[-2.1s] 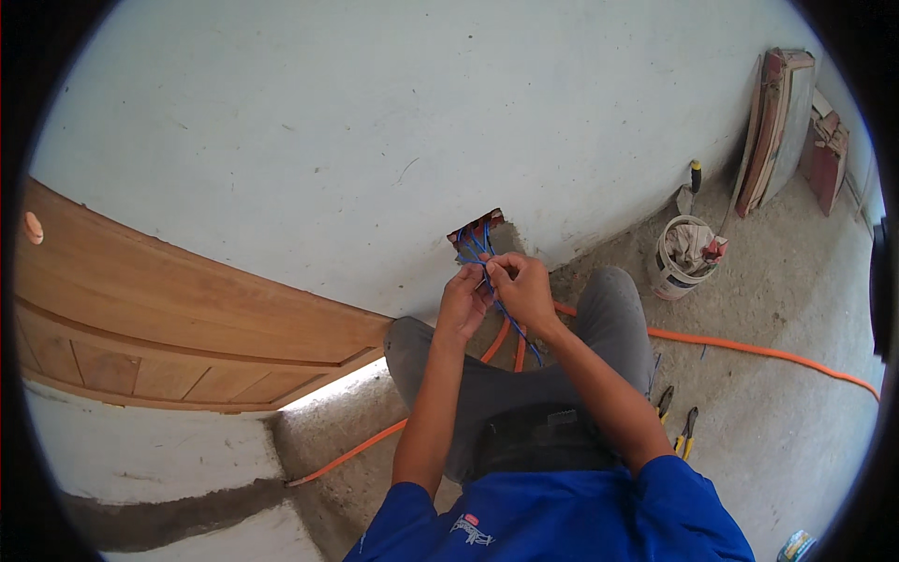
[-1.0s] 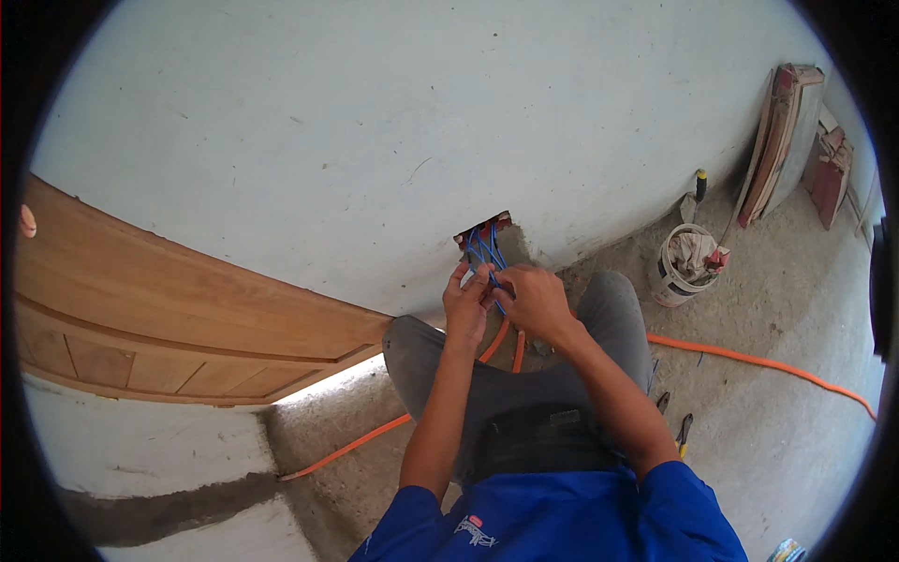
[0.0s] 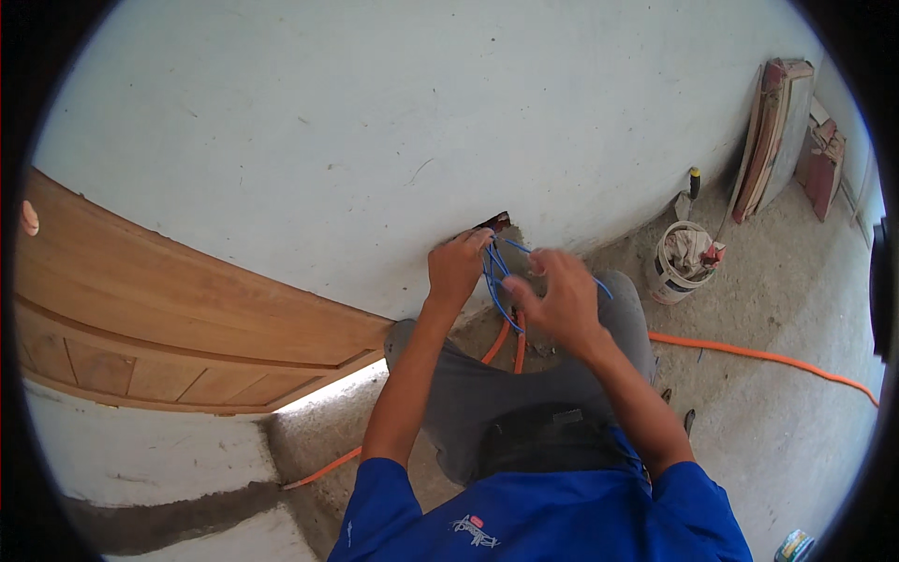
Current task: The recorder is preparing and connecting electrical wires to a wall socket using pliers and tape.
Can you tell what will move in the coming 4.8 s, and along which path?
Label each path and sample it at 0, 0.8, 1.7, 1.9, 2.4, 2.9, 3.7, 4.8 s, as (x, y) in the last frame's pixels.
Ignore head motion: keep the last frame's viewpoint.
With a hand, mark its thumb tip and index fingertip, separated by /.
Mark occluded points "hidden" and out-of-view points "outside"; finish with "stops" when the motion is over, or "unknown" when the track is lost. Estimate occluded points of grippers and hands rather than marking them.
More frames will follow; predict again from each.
left hand: (483, 240)/(487, 231) (490, 243)/(493, 234) (492, 240)/(493, 232) (493, 240)/(494, 234) (492, 252)/(493, 238) (474, 268)/(469, 239) (491, 253)/(492, 242) (489, 254)/(490, 246)
right hand: (528, 274)/(530, 264) (497, 247)/(507, 243) (515, 236)/(517, 237) (507, 235)/(509, 236) (507, 236)/(510, 237) (508, 231)/(510, 233) (505, 237)/(508, 239) (511, 242)/(514, 244)

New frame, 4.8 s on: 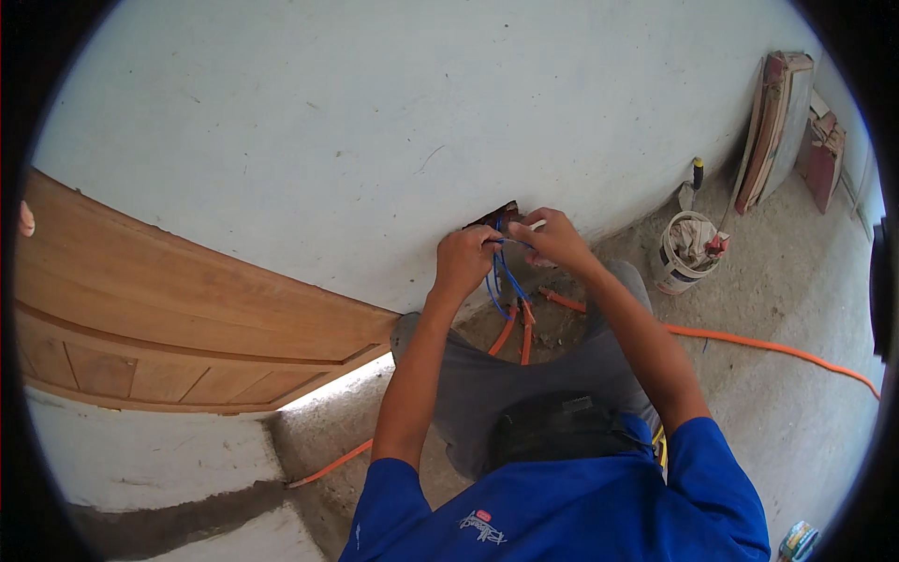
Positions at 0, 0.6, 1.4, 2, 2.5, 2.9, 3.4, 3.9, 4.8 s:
right hand: (518, 232)/(521, 233) (517, 240)/(512, 231) (552, 275)/(551, 270) (588, 245)/(590, 241) (533, 272)/(528, 265) (527, 233)/(527, 231) (533, 234)/(537, 231) (533, 233)/(537, 230) (598, 231)/(599, 227)

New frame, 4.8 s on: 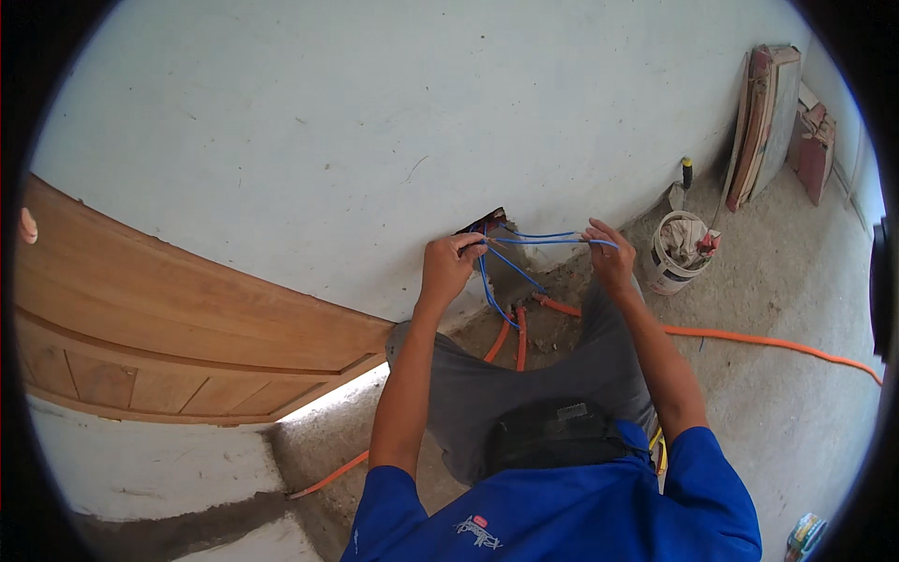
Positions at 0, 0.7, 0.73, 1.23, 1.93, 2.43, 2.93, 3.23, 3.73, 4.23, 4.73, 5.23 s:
bundle of blue electrical wires: (494, 250) (502, 256) (501, 255) (500, 253) (492, 270) (495, 258) (487, 252) (478, 251) (480, 251) (488, 256) stops
left hand: (484, 246)/(482, 239) (475, 255)/(485, 242) (474, 255)/(484, 242) (474, 256)/(485, 243) (482, 254)/(487, 248) (484, 247)/(484, 245) (493, 261)/(486, 271) (477, 251)/(487, 253) (476, 252)/(483, 253) (480, 245)/(484, 235) stops
right hand: (588, 236)/(589, 231) (593, 239)/(578, 237) (589, 241)/(573, 237) (559, 243)/(545, 236) (482, 248)/(484, 243) (498, 241)/(504, 239) (497, 233)/(500, 233) (494, 234)/(497, 235) (495, 255)/(497, 252) (503, 244)/(501, 240) (496, 250)/(498, 245) (501, 250)/(501, 250)

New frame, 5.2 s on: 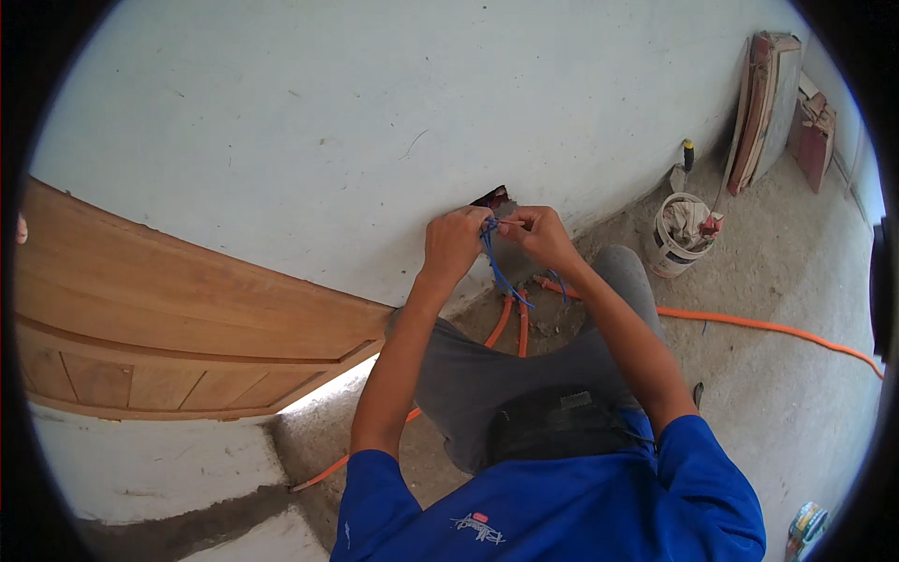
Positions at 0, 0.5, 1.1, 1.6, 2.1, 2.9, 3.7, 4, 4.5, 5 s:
left hand: (480, 225)/(487, 216) (475, 228)/(485, 220) (476, 197)/(474, 192) (468, 220)/(475, 212) (469, 223)/(482, 214) (468, 232)/(480, 219) (482, 231)/(485, 223) (483, 227)/(485, 220) (479, 230)/(487, 223) (480, 227)/(487, 215)
right hand: (502, 231)/(501, 230) (504, 223)/(500, 225) (508, 216)/(495, 203) (502, 220)/(490, 210) (498, 215)/(496, 235) (492, 216)/(510, 233) (491, 217)/(508, 234) (492, 217)/(502, 234) (498, 220)/(501, 233) (506, 223)/(514, 227)

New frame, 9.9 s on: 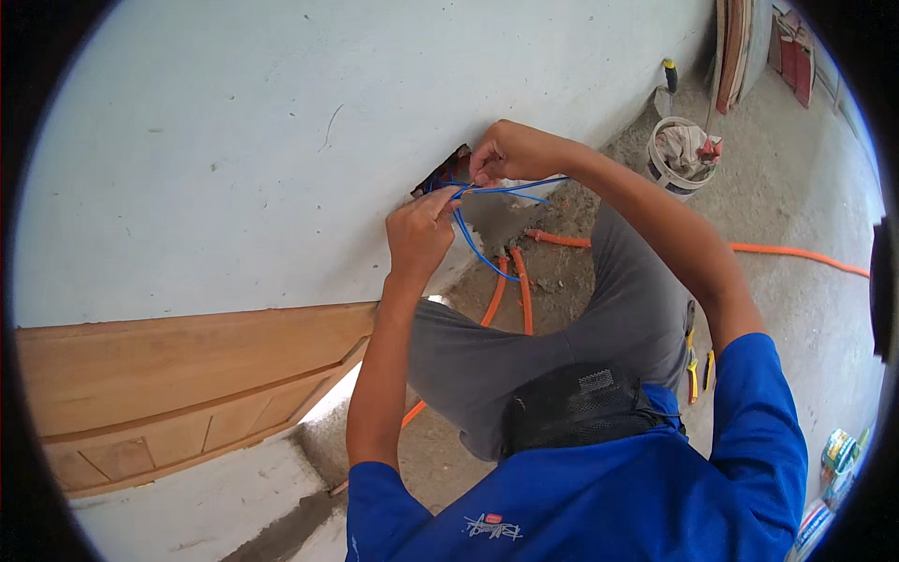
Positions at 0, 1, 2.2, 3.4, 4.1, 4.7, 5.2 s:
right hand: (484, 183)/(479, 183) (465, 193)/(469, 207) (484, 187)/(481, 174) (488, 222)/(495, 239) (500, 196)/(497, 193) (480, 199)/(475, 186) (467, 187)/(483, 191)

